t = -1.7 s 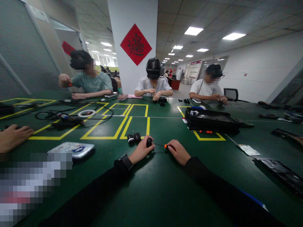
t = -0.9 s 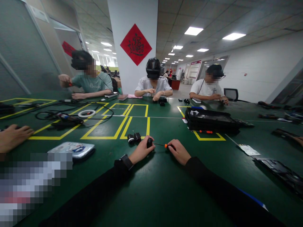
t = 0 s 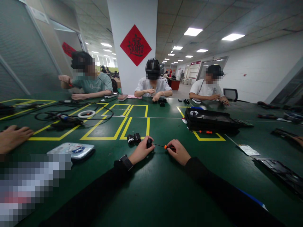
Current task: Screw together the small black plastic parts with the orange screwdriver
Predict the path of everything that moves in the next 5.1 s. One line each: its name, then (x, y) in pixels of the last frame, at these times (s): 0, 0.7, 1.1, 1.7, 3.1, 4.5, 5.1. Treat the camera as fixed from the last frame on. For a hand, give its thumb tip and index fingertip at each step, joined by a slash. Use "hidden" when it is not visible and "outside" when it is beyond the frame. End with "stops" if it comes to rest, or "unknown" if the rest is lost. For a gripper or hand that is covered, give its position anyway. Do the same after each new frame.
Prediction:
orange and black screwdriver: (166, 147) (166, 147) (166, 147) (167, 147) (166, 147) (163, 158) (163, 164)
left hand: (154, 146)/(154, 141) (153, 146)/(154, 141) (154, 146)/(154, 142) (154, 145)/(154, 141) (154, 144)/(151, 140) (158, 152)/(159, 149) (159, 153)/(159, 151)
right hand: (169, 148)/(168, 148) (168, 150)/(167, 148) (168, 150)/(167, 148) (168, 151)/(167, 148) (169, 150)/(168, 148) (162, 159)/(165, 161) (160, 161)/(165, 163)

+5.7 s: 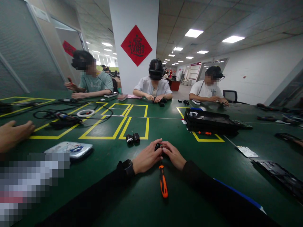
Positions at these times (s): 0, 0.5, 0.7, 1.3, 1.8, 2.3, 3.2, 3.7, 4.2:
orange and black screwdriver: (161, 169) (160, 172) (155, 171) (149, 162) (147, 158) (142, 149) (143, 146) (144, 143) (143, 142)
small black plastic part with white ring: (158, 148) (161, 150) (160, 150) (160, 150) (162, 152) (164, 151) (160, 154) (159, 157) (158, 157)
left hand: (161, 158)/(163, 153) (163, 160)/(165, 157) (162, 160)/(167, 157) (163, 159)/(168, 157) (162, 154)/(166, 155) (154, 143)/(163, 143) (157, 143)/(164, 139) (156, 143)/(159, 139) (156, 142)/(156, 141)
right hand: (164, 148)/(160, 143) (162, 149)/(158, 143) (164, 150)/(159, 143) (162, 149)/(158, 144) (163, 147)/(161, 144) (165, 144)/(163, 143) (163, 151)/(159, 146) (160, 154)/(157, 149) (158, 157)/(155, 151)

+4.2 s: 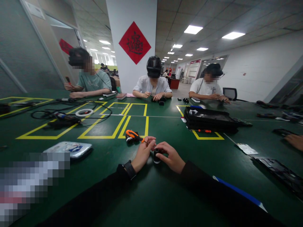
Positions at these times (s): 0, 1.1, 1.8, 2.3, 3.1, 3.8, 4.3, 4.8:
orange and black screwdriver: (143, 141) (148, 147) (147, 147) (147, 149) (150, 147) stops
small black plastic part with white ring: (157, 156) (159, 157) (169, 144) stops
left hand: (155, 141)/(156, 139) (159, 146)/(162, 141) (146, 148)/(148, 149) (146, 149)/(148, 149) (149, 148)/(150, 148) (149, 148)/(148, 149) (149, 151)/(147, 147) (147, 147)/(148, 149)
right hand: (157, 155)/(154, 149) (160, 156)/(157, 150) (169, 143)/(169, 139) (163, 150)/(165, 142) (166, 147)/(165, 140) stops

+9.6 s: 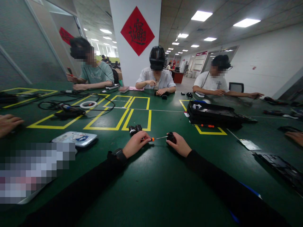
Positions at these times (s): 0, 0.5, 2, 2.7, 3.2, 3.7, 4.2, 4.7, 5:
left hand: (151, 139)/(150, 140) (152, 142)/(153, 141) (152, 144)/(151, 140) (153, 145)/(152, 139) (151, 140)/(152, 141) (152, 144)/(151, 140) (152, 141)/(152, 141) stops

